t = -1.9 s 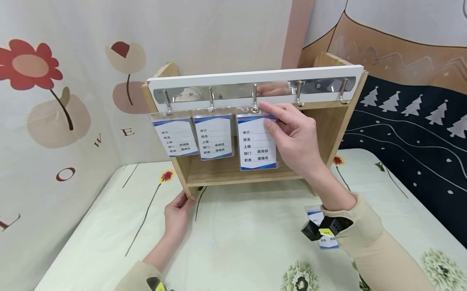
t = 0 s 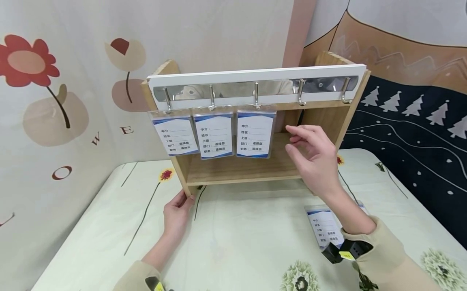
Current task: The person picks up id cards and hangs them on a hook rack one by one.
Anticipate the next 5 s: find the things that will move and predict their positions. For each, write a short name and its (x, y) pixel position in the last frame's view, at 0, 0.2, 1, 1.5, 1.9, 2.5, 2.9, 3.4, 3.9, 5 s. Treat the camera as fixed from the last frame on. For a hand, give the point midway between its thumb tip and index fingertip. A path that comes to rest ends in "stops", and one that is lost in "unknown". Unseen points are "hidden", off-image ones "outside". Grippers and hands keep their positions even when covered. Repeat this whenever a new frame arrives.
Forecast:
right hand: (282, 138) (284, 147) (305, 163) (305, 172) (308, 179) (317, 184) (321, 192) (317, 203) (315, 208) (317, 209)

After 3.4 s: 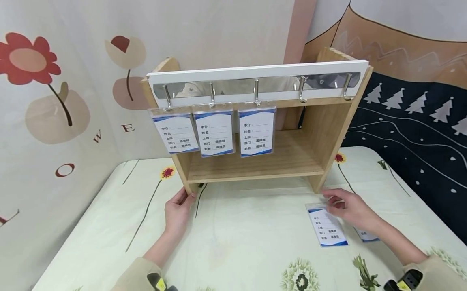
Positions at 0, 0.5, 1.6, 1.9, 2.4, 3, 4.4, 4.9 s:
blue and white ID card in clear holder: (326, 225) (326, 225) (327, 224) (326, 225) (327, 224) (326, 226) (316, 224) (314, 225)

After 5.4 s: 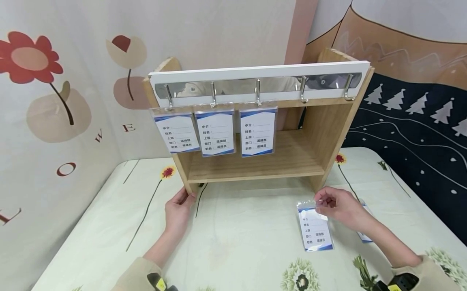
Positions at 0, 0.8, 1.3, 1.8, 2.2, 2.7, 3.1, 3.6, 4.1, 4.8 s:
blue and white ID card in clear holder: (314, 226) (312, 220) (305, 206) (308, 195) (311, 183) (308, 165) (307, 148) (304, 134) (305, 132) (299, 131)
right hand: (310, 206) (311, 201) (311, 197) (315, 185) (318, 173) (319, 152) (316, 126) (313, 106) (312, 101) (306, 102)

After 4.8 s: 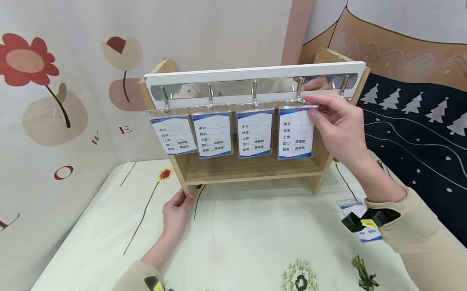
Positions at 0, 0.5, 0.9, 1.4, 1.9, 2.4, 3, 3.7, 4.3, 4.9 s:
right hand: (302, 103) (311, 114) (330, 126) (340, 141) (344, 150) (355, 169) (358, 191) (363, 206) (360, 209) (351, 204)

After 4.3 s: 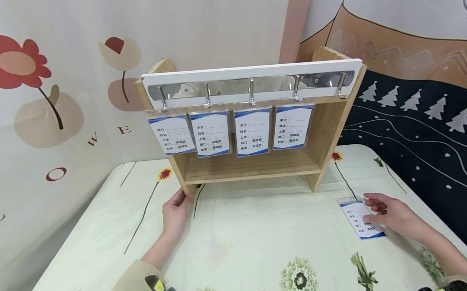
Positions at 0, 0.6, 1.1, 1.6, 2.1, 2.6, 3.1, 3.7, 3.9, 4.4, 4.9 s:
blue and white ID card in clear holder: (360, 217) (360, 217) (360, 217) (360, 218) (360, 219) (358, 217) (353, 213) (348, 209) (348, 208) (345, 200) (345, 194)
right hand: (359, 207) (351, 202) (348, 201) (349, 203) (350, 202) (351, 199) (348, 195) (347, 190) (347, 189) (344, 182) (347, 175)

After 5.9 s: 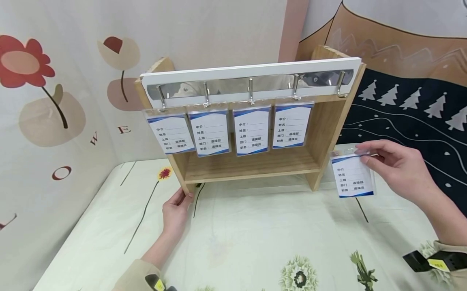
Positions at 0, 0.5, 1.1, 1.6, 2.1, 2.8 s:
blue and white ID card in clear holder: (352, 173) (352, 158) (351, 132) (344, 127) (344, 128) (333, 121)
right hand: (356, 155) (358, 138) (360, 108) (356, 99) (353, 97) (345, 98)

